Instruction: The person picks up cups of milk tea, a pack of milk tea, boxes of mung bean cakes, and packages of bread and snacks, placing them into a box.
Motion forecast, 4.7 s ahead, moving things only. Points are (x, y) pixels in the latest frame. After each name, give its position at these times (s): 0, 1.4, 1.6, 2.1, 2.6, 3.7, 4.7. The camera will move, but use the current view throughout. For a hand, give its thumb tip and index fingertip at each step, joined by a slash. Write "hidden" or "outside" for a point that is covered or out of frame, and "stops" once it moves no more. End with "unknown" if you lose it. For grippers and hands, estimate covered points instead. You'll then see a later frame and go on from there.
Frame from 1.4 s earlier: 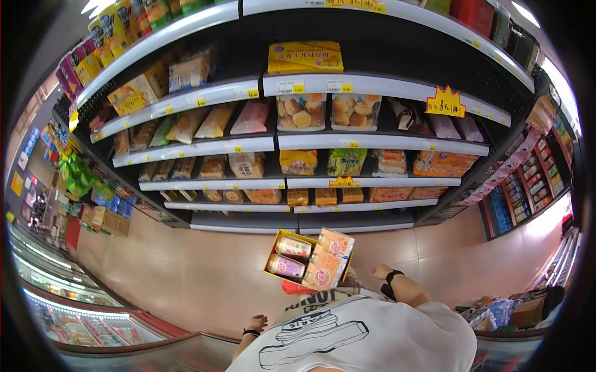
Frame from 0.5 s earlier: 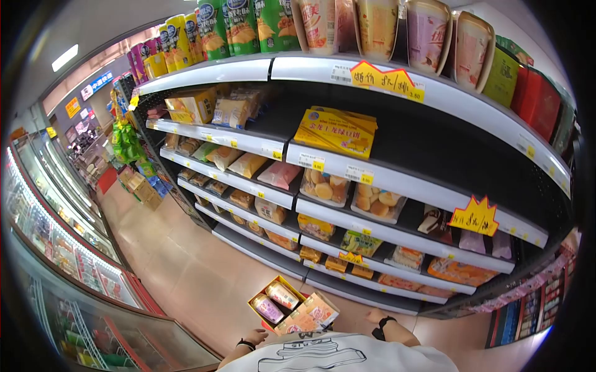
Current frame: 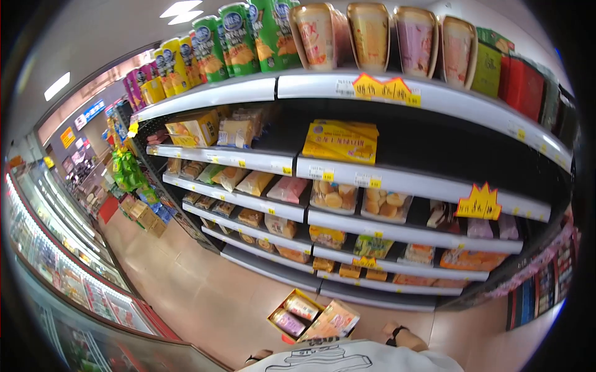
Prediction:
orange milk tea three-pack: (331, 323) (327, 329) (328, 330) (332, 330) (362, 307) (493, 233) (496, 148)
left hand: (278, 350)/(276, 347) (244, 370)/(243, 366) (250, 368)/(249, 365) (261, 348)/(261, 343) (281, 313)/(290, 308) (432, 267)/(429, 223) (411, 256)/(404, 224)
right hand: (381, 330)/(383, 333) (333, 321)/(342, 306) (336, 322)/(341, 310) (338, 334)/(352, 315) (377, 338)/(406, 316) (534, 277)/(527, 258) (520, 153)/(524, 153)

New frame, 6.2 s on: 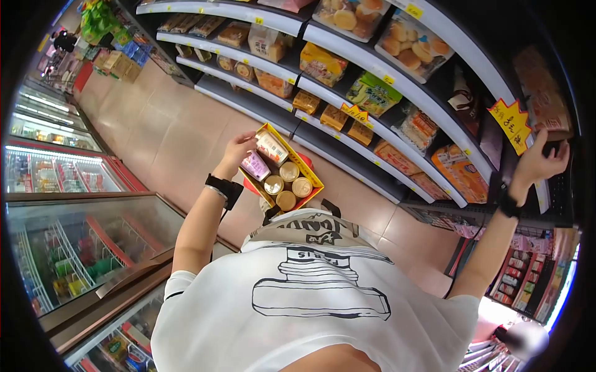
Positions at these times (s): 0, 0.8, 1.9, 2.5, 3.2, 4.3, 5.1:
purple milk tea three-pack: (255, 166) (255, 166) (257, 158) (294, 137) (454, 120) (513, 48) (517, 55)
left hand: (255, 141)/(255, 134) (243, 171)/(234, 154) (230, 175)/(228, 171) (253, 138)/(262, 127) (415, 80)/(410, 45) (433, 54)/(429, 13) (364, 63)/(368, 34)
right hand: (542, 124)/(561, 140) (274, 181)/(278, 170) (255, 166)/(264, 144) (325, 176)/(347, 137) (492, 203)/(516, 179) (549, 75)/(553, 91) (528, 61)/(551, 91)

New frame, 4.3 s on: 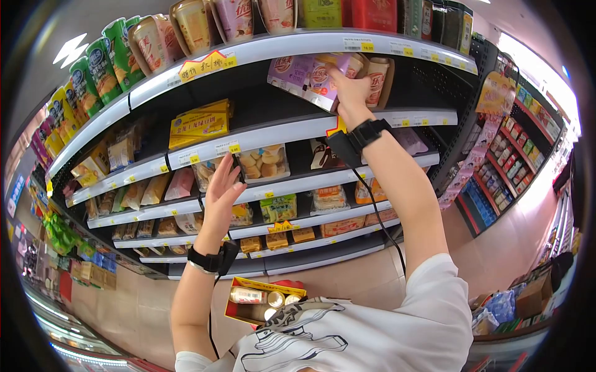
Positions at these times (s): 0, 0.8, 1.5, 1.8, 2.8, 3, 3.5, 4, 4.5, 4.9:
purple milk tea three-pack: (312, 77) (322, 74) (327, 73) (333, 72) stops
pink milk tea three-pack: (248, 296) (248, 296) (248, 296) (248, 296) (240, 292) (237, 289) (243, 270) (261, 221) (301, 118) (273, 99)
left hand: (238, 185)/(228, 155) (225, 216)/(219, 193) (225, 230)/(220, 211) (214, 266)/(211, 256) (211, 331)/(212, 328) (212, 322)/(213, 319) (217, 285)/(224, 280) (203, 245)/(203, 224) (200, 245)/(195, 217) (191, 252)/(186, 225)
right hand: (328, 67)/(347, 66) (315, 79)/(349, 67) (312, 94)/(347, 71) (274, 217)/(266, 198) (247, 299)/(243, 283) (246, 296)/(244, 279) (261, 271)/(268, 247) (303, 253)/(316, 210) (350, 126)/(348, 117) (295, 97)/(318, 92)

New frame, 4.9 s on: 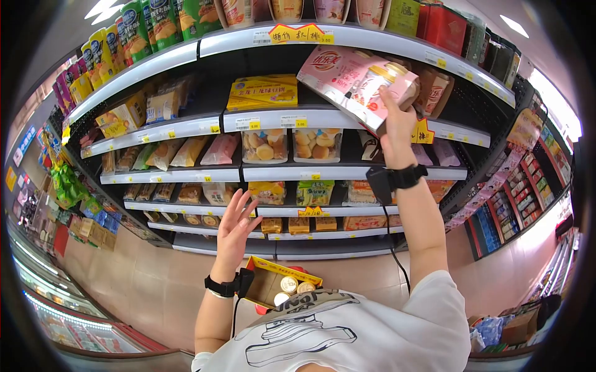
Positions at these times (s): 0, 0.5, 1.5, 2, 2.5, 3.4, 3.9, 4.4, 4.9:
purple milk tea three-pack: (396, 75) (396, 75) (387, 80) (372, 81) (375, 81) (377, 82) (377, 81) (384, 84) (384, 84)
pink milk tea three-pack: (357, 86) (357, 75) (356, 75) (346, 77) stops
right hand: (381, 89)/(395, 91) (349, 82)/(388, 78) (396, 90)/(416, 70) (388, 91)/(390, 79) (391, 92)/(392, 83) (391, 91)/(391, 82) (388, 92)/(387, 80) (427, 102)/(426, 92) (429, 138)/(436, 131)

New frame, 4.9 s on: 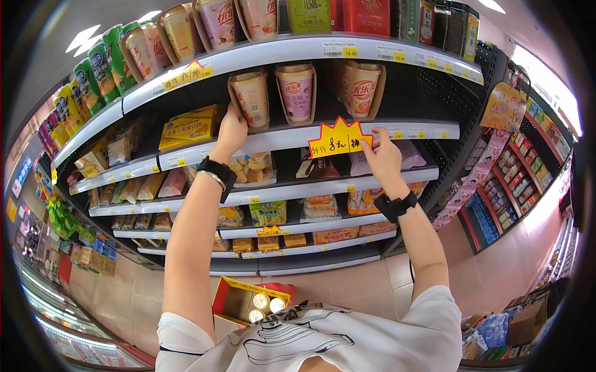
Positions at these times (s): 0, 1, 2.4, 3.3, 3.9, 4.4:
left hand: (241, 114)/(239, 99) (240, 114)/(241, 100) (232, 197)/(225, 173) (236, 326)/(233, 317) (253, 320)/(254, 307) (259, 321)/(253, 308)
right hand: (364, 143)/(374, 133) (376, 97)/(382, 85) (359, 129)/(367, 110) (265, 304)/(258, 303) (256, 301)/(252, 295) (259, 301)/(254, 295)

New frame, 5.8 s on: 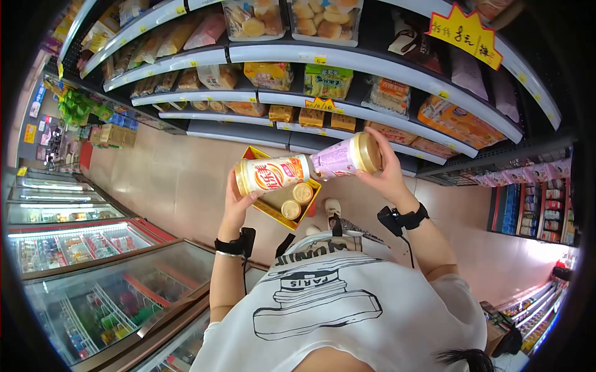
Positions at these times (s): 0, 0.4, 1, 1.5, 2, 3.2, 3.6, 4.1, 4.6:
orange and white milk tea cup: (273, 174) (286, 196) (355, 210) (454, 163) hidden hidden hidden hidden hidden
purple milk tea cup: (346, 156) (365, 201) (446, 212) (508, 193) (530, 183) hidden hidden hidden hidden
left hand: (258, 193)/(243, 164) (265, 212)/(256, 178) (336, 221)/(326, 187) (448, 178)/(421, 131) unknown
right hand: (358, 173)/(368, 131) (373, 223)/(397, 182) (452, 232)/(477, 199) (515, 212)/(531, 187) (538, 205)/(554, 185) unknown

